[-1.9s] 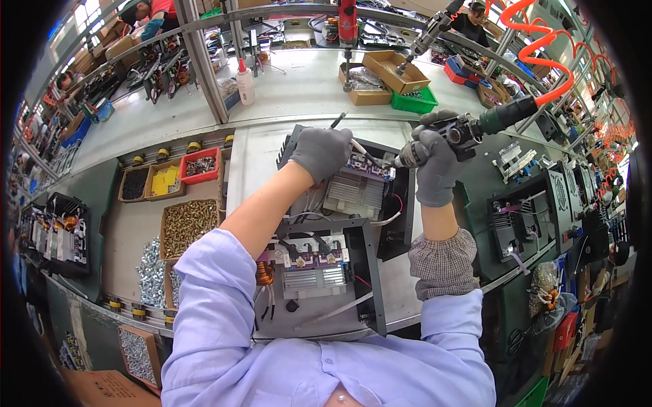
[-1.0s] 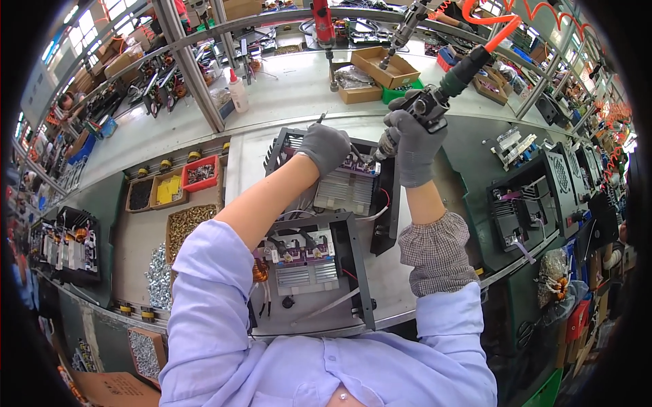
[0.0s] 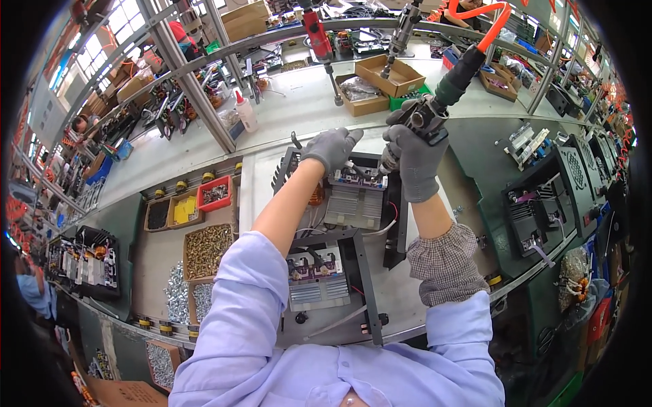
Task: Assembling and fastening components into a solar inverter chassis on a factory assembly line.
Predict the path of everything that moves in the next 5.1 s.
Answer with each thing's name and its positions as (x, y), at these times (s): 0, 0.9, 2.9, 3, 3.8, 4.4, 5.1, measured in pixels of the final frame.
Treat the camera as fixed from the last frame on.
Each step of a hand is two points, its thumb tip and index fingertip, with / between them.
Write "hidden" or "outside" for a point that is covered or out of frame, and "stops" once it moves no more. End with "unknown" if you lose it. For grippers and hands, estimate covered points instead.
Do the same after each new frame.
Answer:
pneumatic screwdriver with orange coiled hose: (426, 114) (420, 109) (398, 104) (396, 102) (455, 228) (433, 272) (463, 134)
white cable with black-sleeved terminal: (352, 166) (355, 169) (358, 165) (356, 166) (318, 170) (318, 170) hidden
white cable with black-sleeved terminal: (296, 142) (296, 142) (296, 142) (296, 142) (296, 142) (296, 142) (340, 160)
left hand: (360, 132)/(345, 140) (355, 162)/(346, 146) (355, 159)/(346, 155) (356, 159)/(346, 154) (312, 193)/(332, 207) (317, 207)/(341, 221) (342, 166)/(337, 162)
right hand: (392, 128)/(405, 106) (387, 125)/(396, 104) (373, 119)/(375, 114) (371, 120)/(373, 114) (417, 227)/(449, 171) (403, 265)/(447, 227) (424, 124)/(445, 94)

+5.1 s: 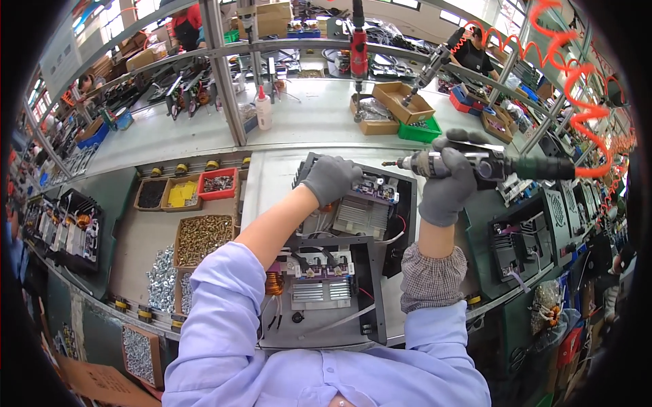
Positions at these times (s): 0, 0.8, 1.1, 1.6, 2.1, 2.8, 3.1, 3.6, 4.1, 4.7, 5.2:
pneumatic screwdriver with orange coiled hose: (479, 166) (441, 140) (437, 154) (439, 163) (418, 144) (377, 121) (388, 123) (388, 122) (390, 121) (418, 130) (406, 132)
white cable with black-sleeved terminal: (360, 171) (359, 171) (359, 172) (355, 170) (355, 171) hidden hidden hidden hidden (344, 168) (347, 167)
left hand: (354, 177)/(350, 172) (352, 170)/(348, 170) (353, 169)/(347, 168) (352, 167)/(347, 164) (348, 170)/(343, 169) (349, 173)/(346, 170) (353, 171)/(352, 171) (346, 167)/(346, 167) (351, 171)/(356, 167) (332, 170)/(323, 165) (334, 184)/(331, 184)
right hand: (451, 153)/(470, 133) (405, 149)/(411, 128) (404, 157)/(417, 137) (407, 160)/(421, 142) (386, 149)/(401, 130) (357, 140)/(369, 115) (364, 135)/(377, 117) (371, 132)/(383, 122) (371, 131)/(383, 117) (387, 137)/(398, 128) (378, 141)/(390, 127)

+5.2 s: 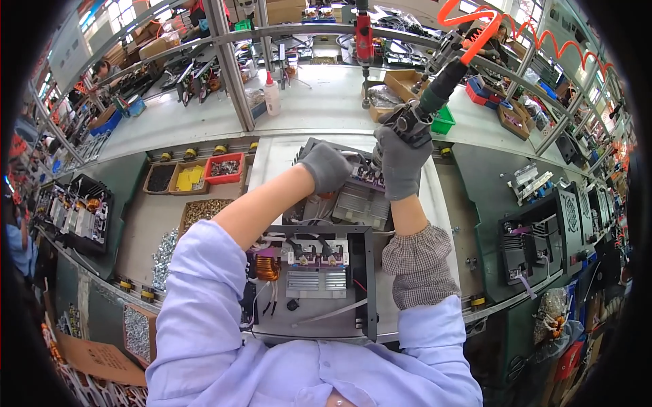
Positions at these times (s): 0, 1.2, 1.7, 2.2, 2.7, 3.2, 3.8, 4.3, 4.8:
pneumatic screwdriver with orange coiled hose: (411, 120) (416, 126) (400, 102) (423, 106) (423, 106) (427, 113) (444, 118) (432, 122) (400, 112)
white cable with black-sleeved terminal: (351, 156) hidden hidden (349, 159) (360, 161) (359, 162) (365, 160) stops
left hand: (339, 173)/(336, 173) (354, 161)/(351, 161) (347, 160)/(346, 157) (344, 163)/(340, 156) (346, 159)/(345, 159) (351, 162)/(346, 160) (360, 157)/(351, 156) stops
right hand: (381, 128)/(394, 114) (384, 131)/(398, 118) (374, 118)/(381, 105) (397, 113)/(405, 102) (396, 116)/(407, 100) (399, 122)/(412, 104) (414, 119)/(424, 112) (403, 122)/(421, 108) (372, 124)/(388, 99)

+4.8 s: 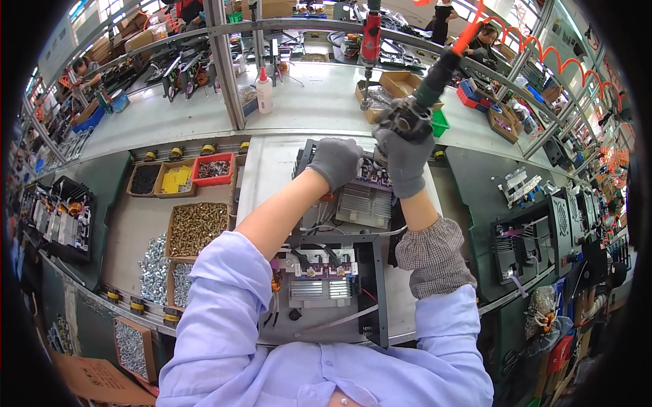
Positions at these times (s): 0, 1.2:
pneumatic screwdriver with orange coiled hose: (411, 117) (537, 276)
white cable with black-sleeved terminal: (365, 159) (347, 191)
left hand: (359, 160)/(351, 158) (266, 342)/(266, 323)
right hand: (381, 128)/(398, 103) (508, 284)/(525, 256)

